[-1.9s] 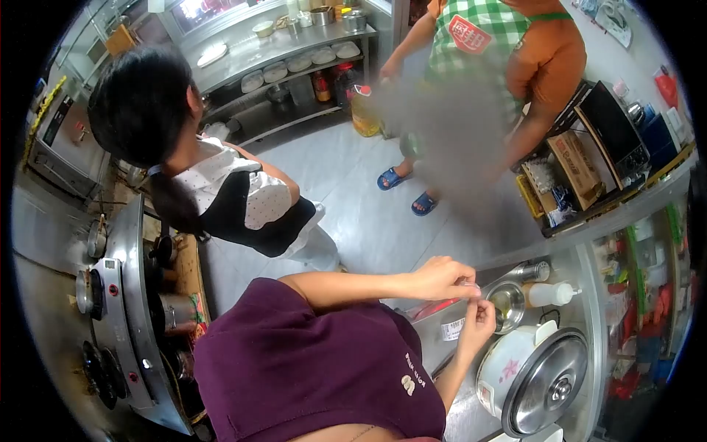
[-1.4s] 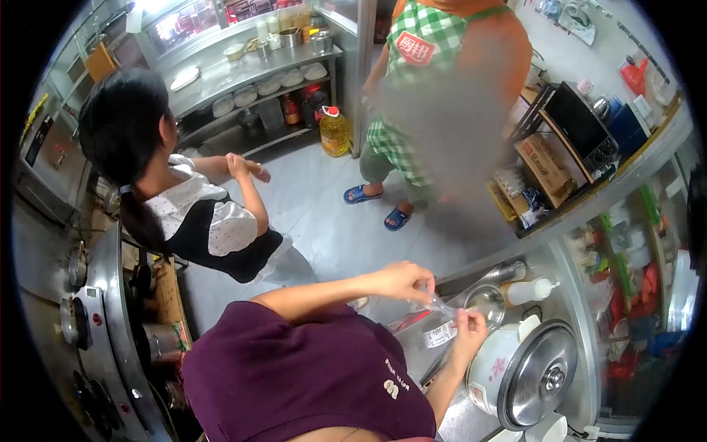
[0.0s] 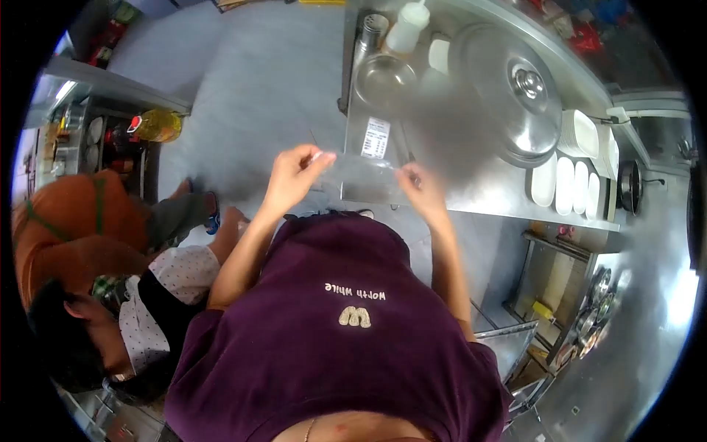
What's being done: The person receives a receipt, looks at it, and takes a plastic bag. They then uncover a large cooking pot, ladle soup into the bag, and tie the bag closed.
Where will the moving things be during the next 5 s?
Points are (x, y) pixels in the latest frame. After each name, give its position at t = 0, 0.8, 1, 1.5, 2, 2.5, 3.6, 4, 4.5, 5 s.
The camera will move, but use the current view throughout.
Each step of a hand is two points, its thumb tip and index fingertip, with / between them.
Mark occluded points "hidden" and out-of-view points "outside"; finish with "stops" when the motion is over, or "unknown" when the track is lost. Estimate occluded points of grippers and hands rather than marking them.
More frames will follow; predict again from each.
clear plastic bag: (362, 168) (348, 205) (326, 188) (256, 178) (175, 228) (114, 259) (60, 205) (52, 205) (51, 206) (53, 200)
white paper receipt: (376, 138) (376, 138) (376, 138) (375, 142) (290, 151) (165, 177) (63, 165) (73, 157) stops
left hand: (330, 159)/(321, 166) (296, 174)/(306, 185) (280, 168)/(287, 177) (225, 167)/(230, 172) (158, 246)/(164, 249) (109, 280)/(112, 279) (57, 222)/(58, 221) (49, 219)/(51, 219) (50, 220)/(50, 220) (52, 211)/(53, 212)
right hand: (400, 175)/(404, 172) (407, 201)/(396, 184) (396, 172)/(393, 171) (383, 151)/(383, 151) (292, 150)/(288, 137) (165, 175)/(161, 164) (62, 163)/(60, 161) (73, 155)/(73, 151) (63, 178)/(63, 179) (55, 187)/(56, 183)

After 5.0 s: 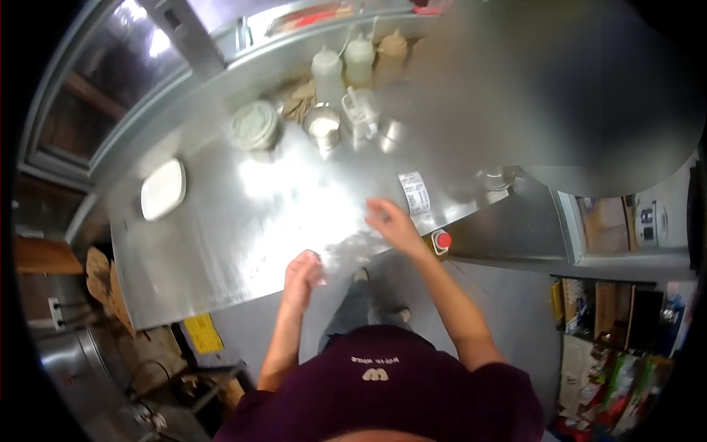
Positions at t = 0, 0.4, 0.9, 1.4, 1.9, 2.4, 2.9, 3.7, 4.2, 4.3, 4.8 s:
clear plastic bag: (347, 254) (491, 334) outside outside outside outside outside outside outside outside outside
left hand: (313, 257)/(316, 266) (485, 323)/(480, 327) outside outside outside outside outside outside outside outside outside
right hand: (367, 219)/(370, 204) (482, 341)/(501, 327) outside outside outside outside outside outside outside stops

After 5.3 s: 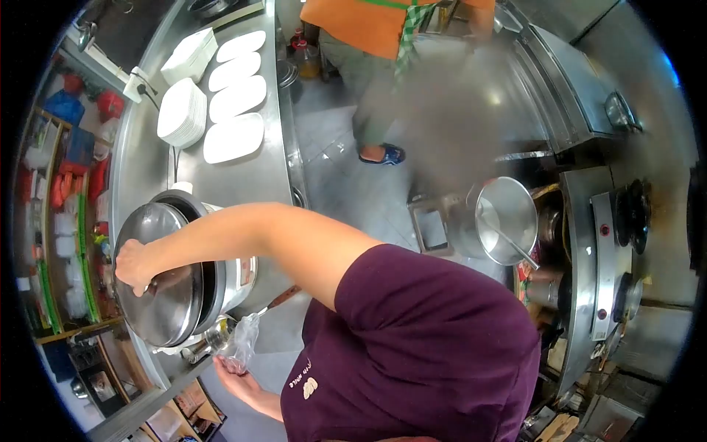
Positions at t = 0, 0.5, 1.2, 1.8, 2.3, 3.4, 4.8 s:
clear plastic bag: (241, 341) (241, 351) (258, 370) (267, 369) (252, 357) (243, 354) hidden
round steel pot lid: (158, 274) (164, 258) (145, 191) (144, 220) (145, 240) (134, 248) (144, 267)
left hand: (214, 360)/(221, 356) (216, 369)/(222, 368) (251, 395)/(257, 391) (263, 395)/(267, 390) (245, 383)/(251, 376) (233, 373)/(241, 368) (191, 340)/(198, 337)
right hand: (143, 292)/(138, 278) (135, 261)/(132, 239) (143, 193)/(141, 197) (153, 217)/(153, 222) (151, 219)/(153, 223) (133, 228)/(134, 232) (136, 235)/(145, 237)

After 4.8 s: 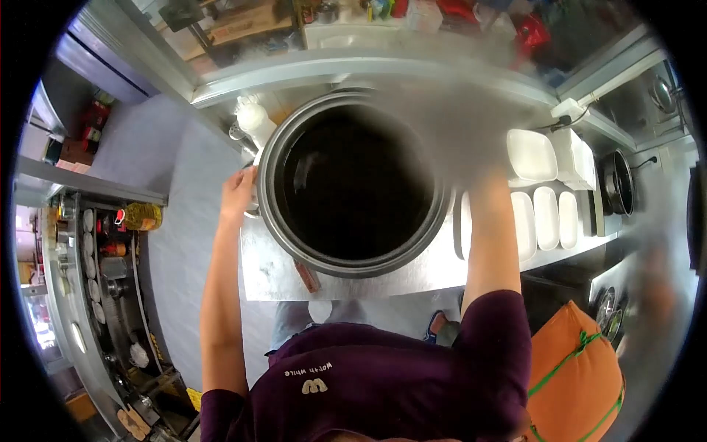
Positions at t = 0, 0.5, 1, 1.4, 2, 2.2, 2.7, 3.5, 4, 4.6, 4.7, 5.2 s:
clear plastic bag: hidden (226, 237) (224, 262) (234, 264) (294, 276) (320, 293) (344, 283) (290, 280) (238, 272) (259, 273) stops
round steel pot lid: (359, 88) (404, 96) (399, 97) (398, 95) (363, 90) (365, 92) (398, 94) (339, 129) stops
left hand: (250, 169)/(256, 175) (204, 227)/(210, 224) (193, 251)/(200, 247) (203, 257)/(211, 253) (287, 263)/(292, 266) (314, 270)/(318, 277) (325, 262)/(330, 267) (268, 263)/(280, 266) (220, 256)/(231, 257) (236, 250)/(249, 248) (235, 249)/(248, 247) (237, 256)/(246, 256)
right hand: (408, 90)/(402, 99) (444, 98)/(429, 103) (431, 102)/(424, 102) (417, 112)/(418, 101) (337, 92)/(341, 81) (331, 94)/(337, 87) (328, 98)/(329, 80) (304, 310)/(297, 294) (258, 282)/(257, 266) (280, 299)/(280, 288) (278, 295)/(274, 285) (249, 279)/(251, 265)

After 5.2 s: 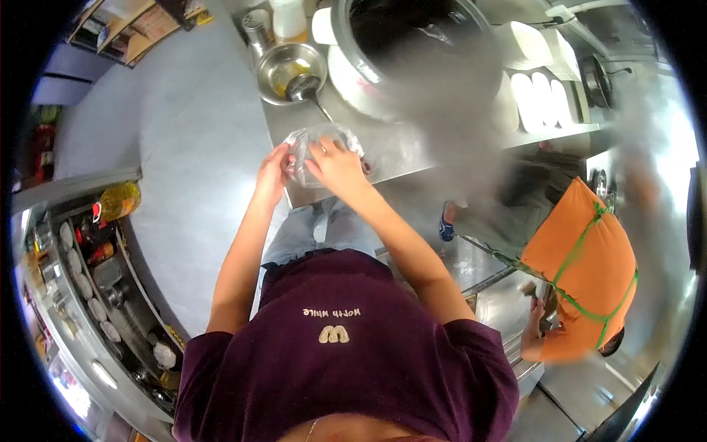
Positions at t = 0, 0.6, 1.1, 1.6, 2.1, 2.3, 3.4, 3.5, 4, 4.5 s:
clear plastic bag: (320, 151) (309, 167) (326, 160) (335, 156) (334, 151) (335, 147) (336, 143) (336, 142) (328, 143) (331, 146)
metal ladle with wooden handle: (324, 112) (329, 117) (443, 44) hidden hidden hidden (506, 130) (506, 139) (420, 165) (375, 174)
left hand: (285, 146)/(295, 144) (272, 152)/(280, 149) (290, 143)/(302, 140) (302, 136)/(312, 134) (297, 131)/(307, 129) stops
right hand: (314, 163)/(315, 143) (356, 160)/(361, 140) (451, 146)/(447, 121) (486, 103)/(493, 97) (489, 111)/(492, 107) (473, 111)/(477, 104) (548, 161)/(543, 153) (549, 172)/(545, 163) (492, 206)/(490, 198) (414, 195)/(413, 189)

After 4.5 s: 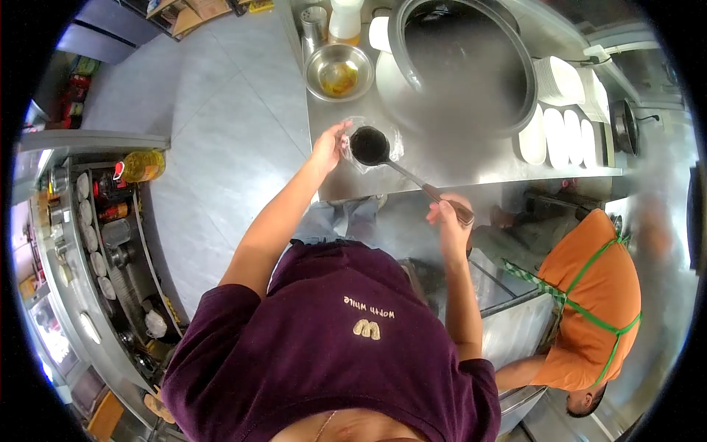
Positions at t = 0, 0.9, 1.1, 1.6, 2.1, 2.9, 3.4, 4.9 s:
metal ladle with wooden handle: (410, 177) (405, 177) (416, 173) hidden hidden (544, 165) (458, 174) (424, 169)
right hand: (443, 203)/(442, 198) (418, 223)/(418, 218) (453, 216)/(453, 208) (530, 142)/(535, 136) (551, 124)/(549, 121) (581, 202)/(578, 192) (509, 209)/(508, 199) (461, 199)/(460, 190)

